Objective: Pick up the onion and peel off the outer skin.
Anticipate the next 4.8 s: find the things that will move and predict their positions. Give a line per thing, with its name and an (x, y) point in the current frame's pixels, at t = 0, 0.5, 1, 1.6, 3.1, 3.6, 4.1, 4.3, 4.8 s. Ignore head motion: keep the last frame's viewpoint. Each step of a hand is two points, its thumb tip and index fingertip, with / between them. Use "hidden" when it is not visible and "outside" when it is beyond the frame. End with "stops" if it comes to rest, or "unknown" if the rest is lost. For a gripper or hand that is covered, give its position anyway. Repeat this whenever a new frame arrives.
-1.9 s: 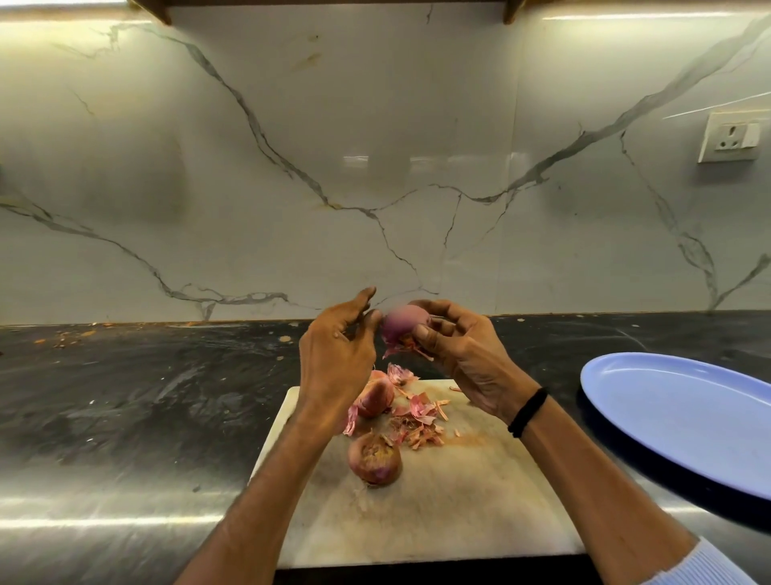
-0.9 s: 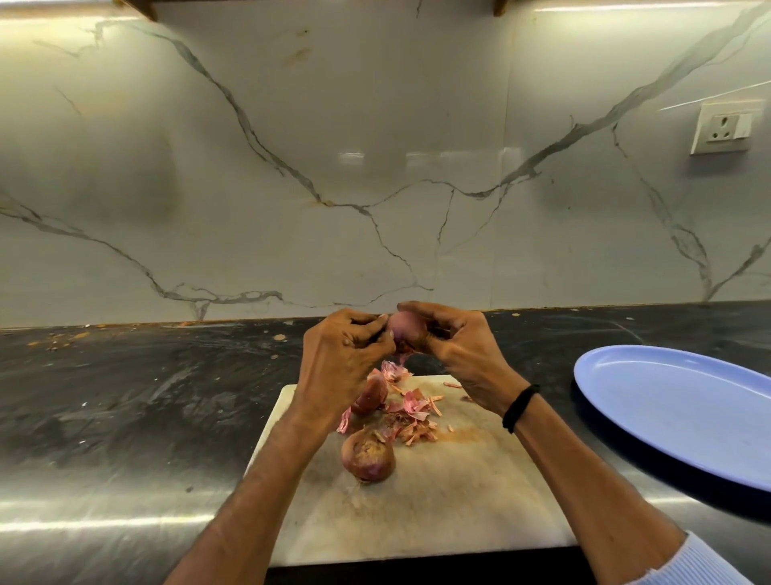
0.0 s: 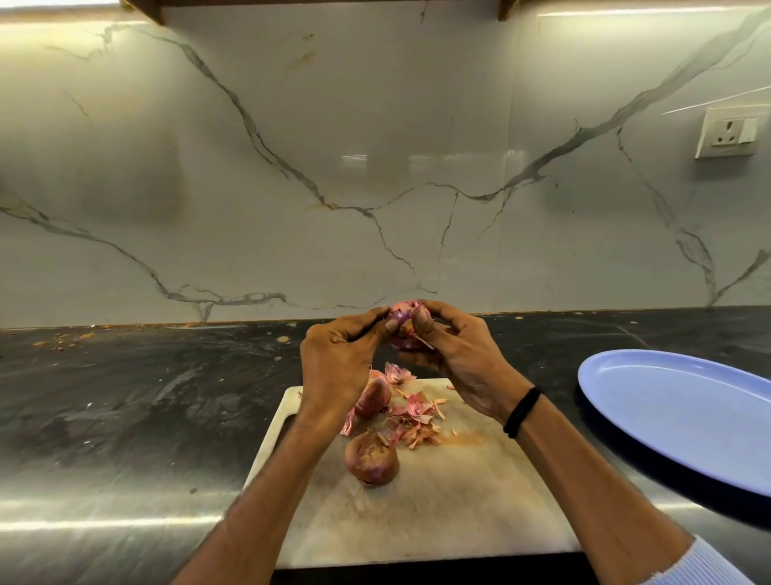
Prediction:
partly peeled red onion: (407, 324) (407, 324) (420, 313) (415, 324) (418, 321) (415, 324) (414, 329) (411, 328) (412, 322)
left hand: (394, 325)/(386, 305) (381, 320)/(378, 304) (368, 329)/(367, 316) (399, 326)/(393, 309) (400, 322)/(390, 302) (398, 327)/(393, 311) (398, 328)/(392, 309) (396, 328)/(384, 304) (375, 320)/(369, 302)
right hand: (420, 316)/(407, 308) (417, 321)/(408, 305) (441, 301)/(415, 304) (429, 307)/(410, 309) (436, 300)/(410, 309) (430, 307)/(407, 306) (429, 310)/(407, 311) stops

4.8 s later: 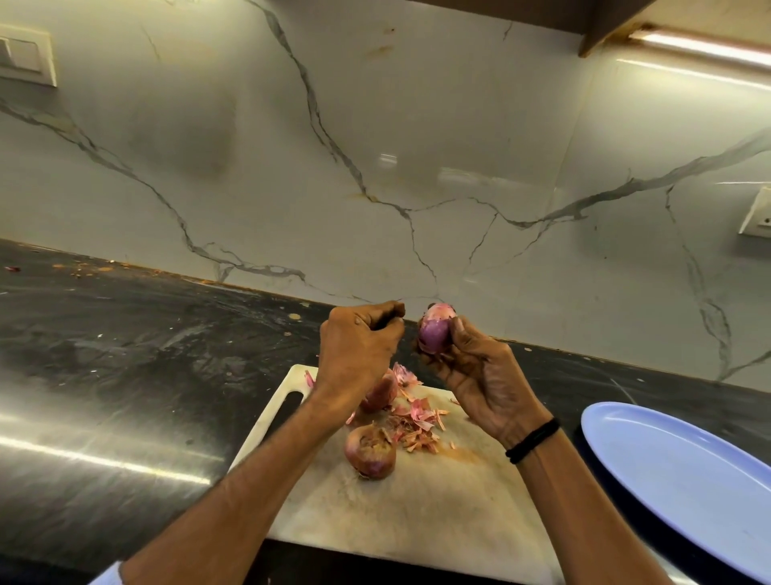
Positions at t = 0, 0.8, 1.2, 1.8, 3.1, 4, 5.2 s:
left hand: (402, 318)/(399, 299) (422, 328)/(414, 310) (420, 325)/(413, 312) (413, 318)/(410, 304) (419, 329)/(416, 318) (408, 327)/(405, 324) (409, 321)/(407, 299)
right hand: (454, 324)/(433, 317) (439, 334)/(436, 304) (442, 333)/(435, 304) (447, 331)/(437, 304) (434, 335)/(439, 308) (451, 318)/(434, 315) (462, 306)/(436, 311)

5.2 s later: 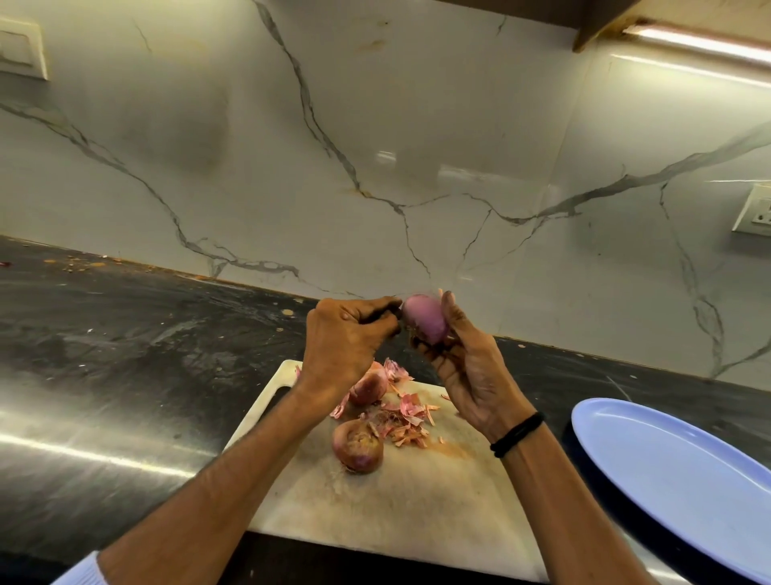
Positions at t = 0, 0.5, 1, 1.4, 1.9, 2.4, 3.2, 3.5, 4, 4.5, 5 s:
partly peeled red onion: (424, 318) (426, 324) (431, 329) (427, 329) (433, 326) (433, 325) (427, 327) (433, 323) (427, 330) stops
left hand: (397, 316)/(395, 293) (425, 328)/(415, 288) (415, 332)/(410, 295) (419, 331)/(412, 300) (411, 321)/(409, 298) (417, 324)/(412, 307) (391, 311)/(391, 301) (416, 328)/(411, 302) (416, 330)/(406, 309) (418, 336)/(410, 316) (404, 321)/(400, 310)
right hand: (450, 300)/(425, 306) (443, 301)/(418, 313) (445, 307)/(422, 323) (444, 307)/(421, 323) (449, 306)/(429, 316) (450, 310)/(428, 315) (439, 309)/(419, 323) (448, 309)/(428, 317) (438, 311)/(420, 324) (434, 317)/(424, 329) (433, 315)/(420, 329)

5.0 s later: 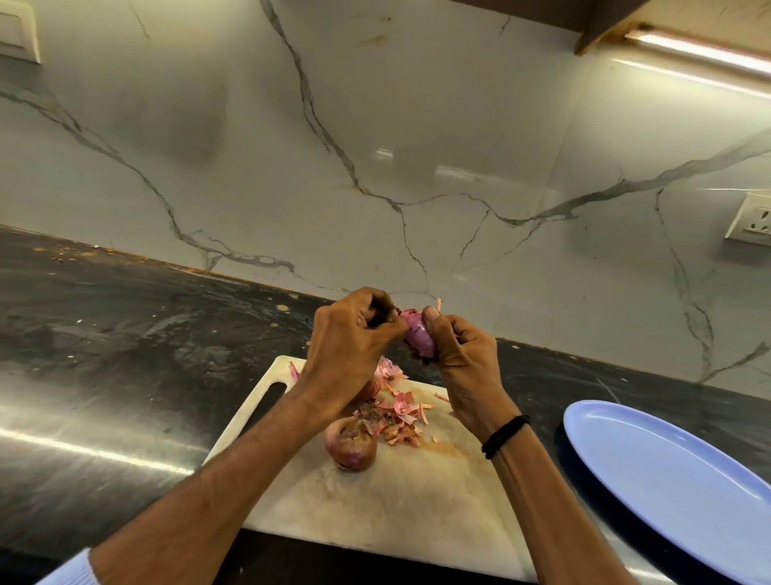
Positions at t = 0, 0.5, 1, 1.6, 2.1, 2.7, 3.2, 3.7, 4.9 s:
partly peeled red onion: (419, 333) (423, 326) (425, 331) (426, 333) (421, 332) (431, 316) (425, 319) (421, 323) (414, 325)
left hand: (401, 319)/(398, 308) (400, 317)/(395, 302) (417, 319)/(415, 307) (415, 327)/(413, 310) (410, 316)/(404, 303) (419, 326)/(406, 288) (411, 325)/(410, 300) (409, 324)/(403, 306) (400, 308)/(395, 290)
right hand: (430, 314)/(417, 327) (437, 309)/(418, 318) (434, 314)/(422, 322) (433, 315)/(423, 324) (430, 316)/(419, 319) (450, 305)/(430, 306) (438, 308)/(425, 312) (430, 313)/(419, 312) (424, 319)/(418, 309)

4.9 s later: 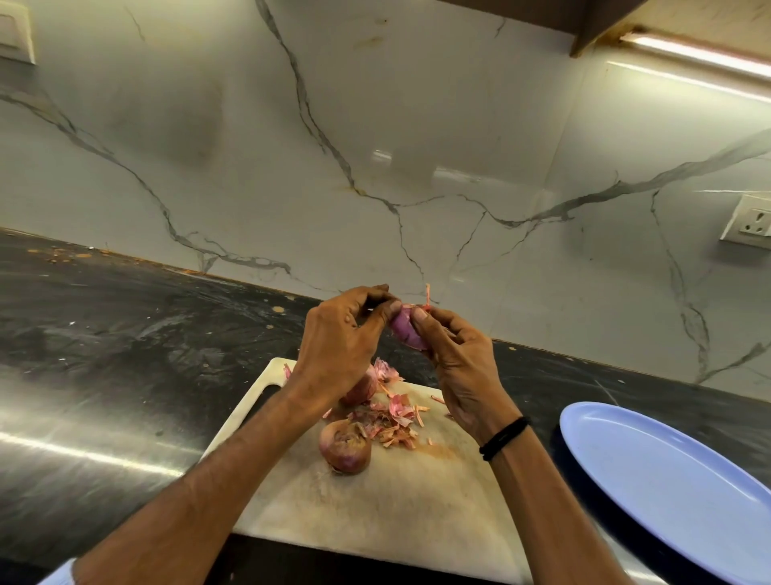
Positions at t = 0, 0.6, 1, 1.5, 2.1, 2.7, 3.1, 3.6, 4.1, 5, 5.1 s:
partly peeled red onion: (410, 327) (406, 333) (416, 329) (423, 325) (421, 332) (425, 330) (423, 332) (424, 333) (422, 335) (414, 331) (414, 330)
left hand: (395, 310)/(390, 292) (379, 300)/(375, 292) (374, 313)/(376, 297) (412, 318)/(399, 303) (415, 330)/(409, 313) (417, 330)/(408, 309) (413, 332)/(406, 320) (419, 329)/(413, 313) (415, 328)/(409, 327) (396, 325)/(399, 314) (394, 320)/(399, 315)
right hand: (419, 321)/(413, 311) (415, 324)/(408, 314) (424, 319)/(418, 311) (432, 315)/(422, 310) (428, 320)/(416, 321) (433, 318)/(423, 318) (436, 319)/(418, 320) (432, 318)/(421, 320) (430, 321)/(419, 323) (418, 326)/(422, 312) (418, 327)/(423, 308)

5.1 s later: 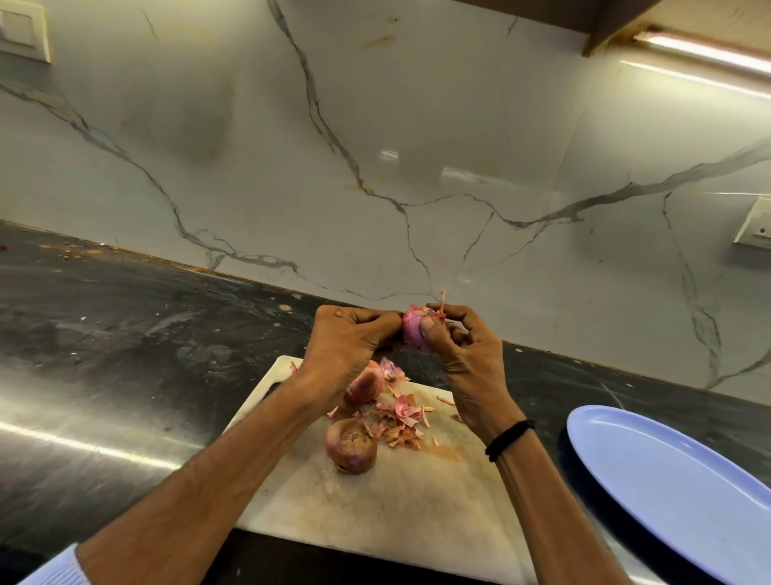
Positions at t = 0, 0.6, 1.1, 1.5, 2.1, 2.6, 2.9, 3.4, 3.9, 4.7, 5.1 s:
partly peeled red onion: (422, 329) (417, 323) (417, 319) (421, 320) (417, 323) (419, 322) (418, 317) (412, 319) (407, 327) (408, 332) (402, 338)
left hand: (401, 320)/(407, 315) (399, 319)/(401, 310) (394, 312)/(396, 306) (403, 314)/(401, 303) (392, 313)/(390, 310) (411, 321)/(405, 292) (412, 318)/(403, 287) (411, 323)/(401, 295) (413, 330)/(405, 303) (412, 327)/(422, 312) (411, 332)/(417, 324)
right hand: (426, 327)/(430, 308) (420, 331)/(427, 301) (426, 325)/(431, 299) (428, 324)/(433, 300) (426, 327)/(428, 303) (418, 339)/(426, 305) (427, 329)/(429, 302) (417, 333)/(426, 297) (421, 330)/(420, 315) (432, 330)/(428, 326) (426, 335)/(422, 332)

